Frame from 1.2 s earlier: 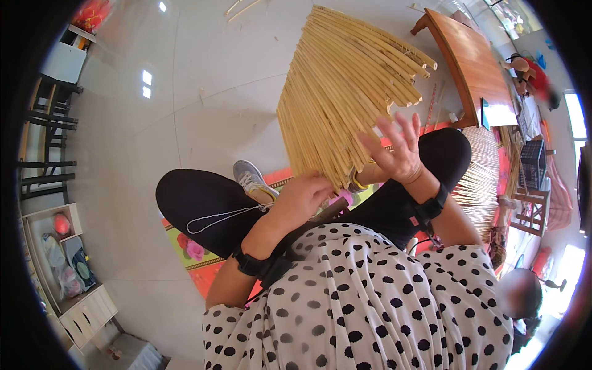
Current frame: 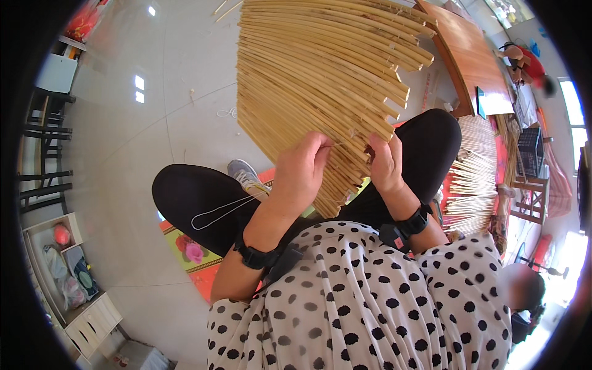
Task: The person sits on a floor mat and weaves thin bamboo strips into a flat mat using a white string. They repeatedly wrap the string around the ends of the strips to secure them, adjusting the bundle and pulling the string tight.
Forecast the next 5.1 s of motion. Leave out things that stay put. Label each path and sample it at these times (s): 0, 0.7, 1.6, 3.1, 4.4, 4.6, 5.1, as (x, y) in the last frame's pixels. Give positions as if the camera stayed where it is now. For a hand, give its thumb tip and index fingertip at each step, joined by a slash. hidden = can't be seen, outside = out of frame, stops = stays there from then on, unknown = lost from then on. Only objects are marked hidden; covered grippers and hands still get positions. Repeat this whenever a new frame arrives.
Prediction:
woven bamboo strip mat: (319, 83) (304, 85) stops
left hand: (325, 148)/(329, 143) (321, 147)/(324, 140) (322, 151)/(325, 144) (336, 153)/(343, 138) (330, 153)/(336, 142) (327, 148)/(331, 143) (328, 140)/(323, 152)
right hand: (373, 133)/(360, 118) (376, 136)/(355, 119) (370, 138)/(348, 114) (367, 140)/(347, 121) (365, 143)/(346, 122) stops

